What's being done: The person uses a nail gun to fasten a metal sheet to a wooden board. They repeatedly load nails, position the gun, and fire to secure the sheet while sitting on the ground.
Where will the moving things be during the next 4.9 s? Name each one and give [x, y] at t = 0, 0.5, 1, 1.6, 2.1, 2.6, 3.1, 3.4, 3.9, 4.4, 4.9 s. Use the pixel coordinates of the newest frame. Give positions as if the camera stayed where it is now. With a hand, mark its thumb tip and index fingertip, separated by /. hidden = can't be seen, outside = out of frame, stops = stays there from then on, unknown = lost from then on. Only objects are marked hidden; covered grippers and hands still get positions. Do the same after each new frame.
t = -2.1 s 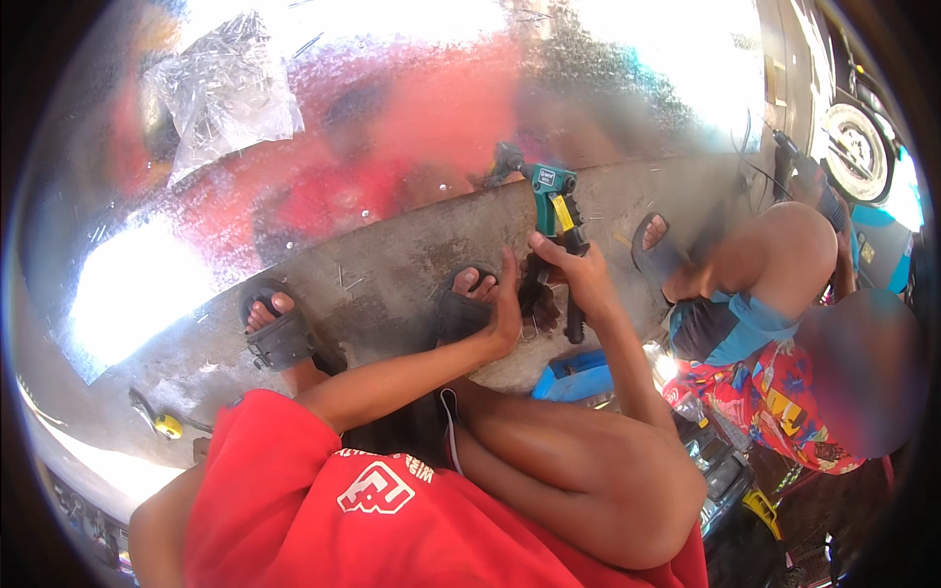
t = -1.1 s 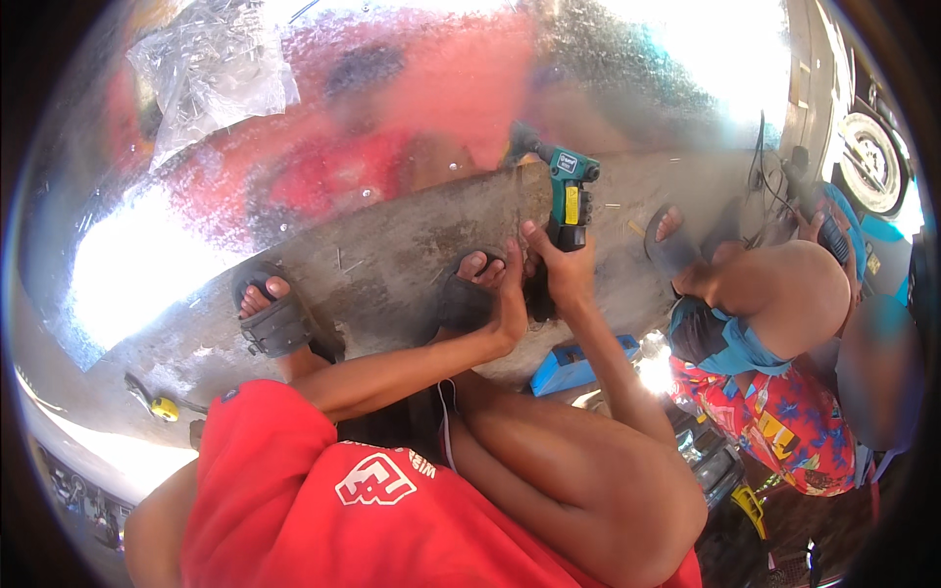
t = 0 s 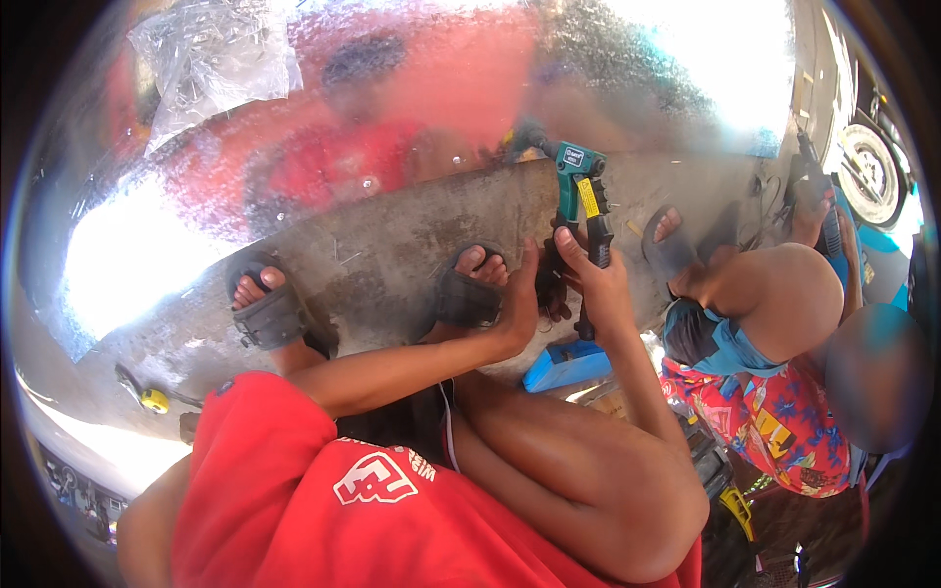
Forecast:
green and black hand rivet gun: [581, 194] [578, 195] [581, 191] [581, 193] [576, 193] [578, 196] [577, 190] [584, 200] [586, 214] [574, 223] [536, 203]
left hand: [518, 239]/[537, 257] [509, 237]/[538, 244] [521, 231]/[541, 260] [527, 232]/[564, 274] [506, 225]/[544, 259] [506, 233]/[546, 254] [510, 236]/[534, 249] [524, 230]/[540, 245] [580, 204]/[622, 229] [579, 208]/[596, 217] [544, 252]/[510, 229]
right hand: [560, 234]/[558, 253] [537, 234]/[552, 245] [551, 243]/[560, 261] [570, 238]/[570, 242] [556, 241]/[564, 247] [548, 238]/[557, 257] [541, 232]/[557, 243] [594, 258]/[585, 258] [587, 279]/[584, 271] [540, 303]/[537, 279] [510, 321]/[501, 269]

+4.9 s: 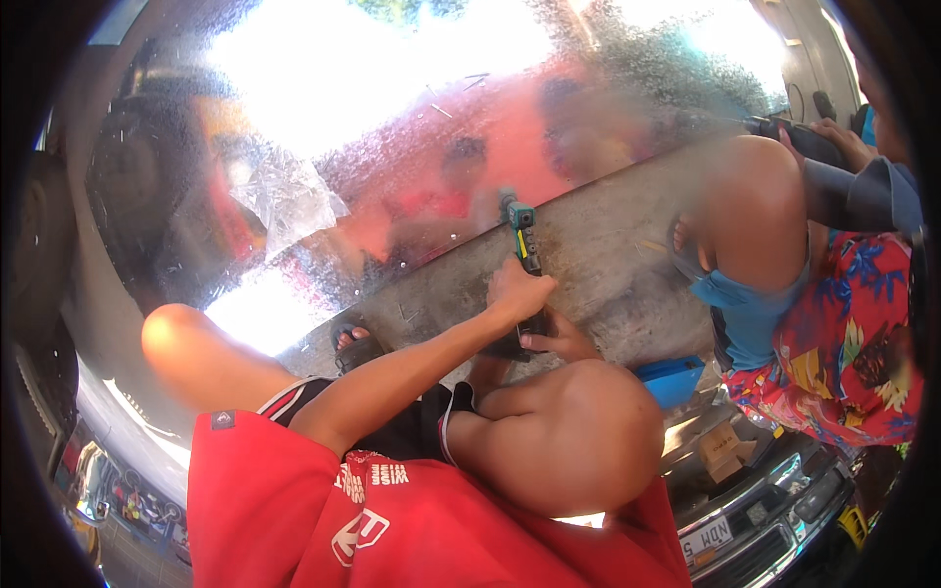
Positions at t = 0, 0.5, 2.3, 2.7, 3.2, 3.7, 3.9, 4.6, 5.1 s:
green and black hand rivet gun: [525, 247] [490, 242] [494, 239] [497, 239] [487, 220] [456, 216] [465, 151] [465, 169] [466, 170]
left hand: [547, 283]/[520, 273] [522, 288]/[500, 295] [521, 264]/[486, 258] [523, 267]/[496, 270] [513, 252]/[485, 258] [489, 246]/[466, 238] [470, 193]/[434, 158] [446, 175]/[415, 135] [441, 173]/[423, 143]
right hand: [518, 339]/[515, 304] [454, 319]/[468, 284] [468, 305]/[470, 285] [458, 324]/[465, 290] [448, 305]/[473, 274] [473, 314]/[482, 286] [495, 294]/[501, 276] [482, 310]/[485, 298] [479, 313]/[482, 302]

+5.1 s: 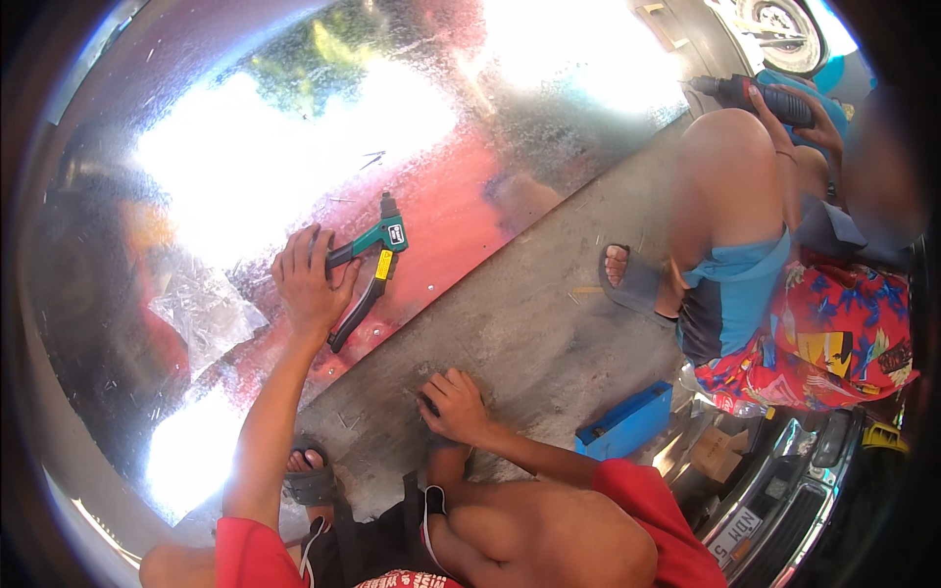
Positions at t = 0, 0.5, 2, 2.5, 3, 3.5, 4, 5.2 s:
green and black hand rivet gun: [376, 253] [376, 253] [376, 253] [376, 253] [416, 307] [415, 305] [422, 322] [410, 329]
small silver rivet: hidden hidden hidden [345, 246] [380, 324] [341, 321] [347, 285] [348, 272]
left hand: [354, 261]/[330, 231] [351, 263]/[329, 232] [351, 183]/[348, 165] [341, 246]/[334, 241] [371, 318]/[369, 323] [324, 312]/[336, 319] [333, 290]/[342, 292] [340, 241]/[361, 250]
right hand: [424, 402]/[425, 391] [423, 402]/[424, 393] [425, 400]/[426, 391] [388, 350]/[393, 340] [431, 345]/[387, 338] [467, 340]/[389, 324] [468, 355]/[397, 340] [433, 471]/[365, 409]

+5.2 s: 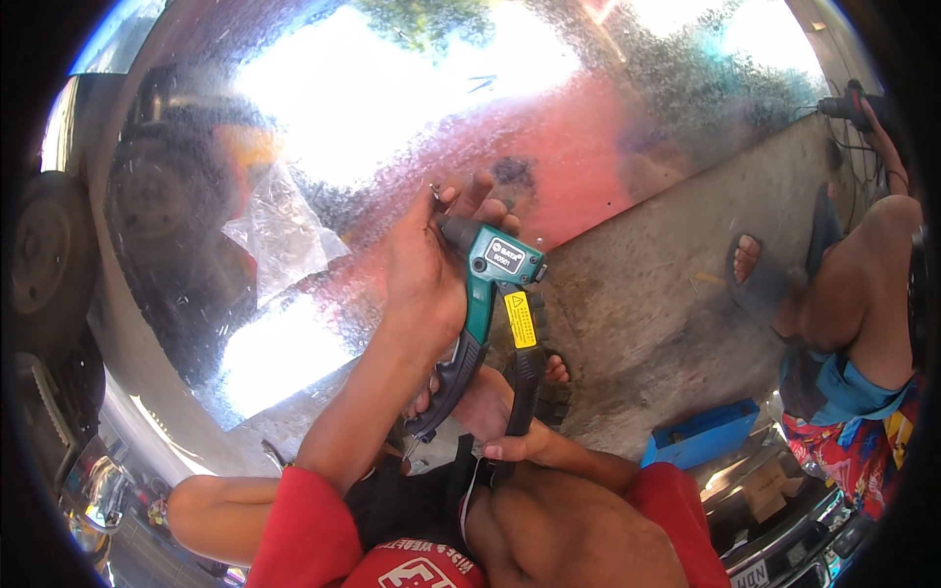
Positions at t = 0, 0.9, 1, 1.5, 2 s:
green and black hand rivet gun: [498, 301] [467, 246] [454, 244] [449, 261] [497, 308]
small silver rivet: [435, 218] [472, 191] [475, 189] [489, 179] [561, 261]
left hand: [429, 180]/[452, 194] [447, 247]/[490, 240] [443, 242]/[474, 245] [437, 258]/[469, 256] [488, 296]/[523, 304]
right hand: [487, 457]/[433, 373] [500, 330]/[534, 290] [500, 336]/[533, 284] [497, 377]/[515, 337] [519, 316]/[511, 289]

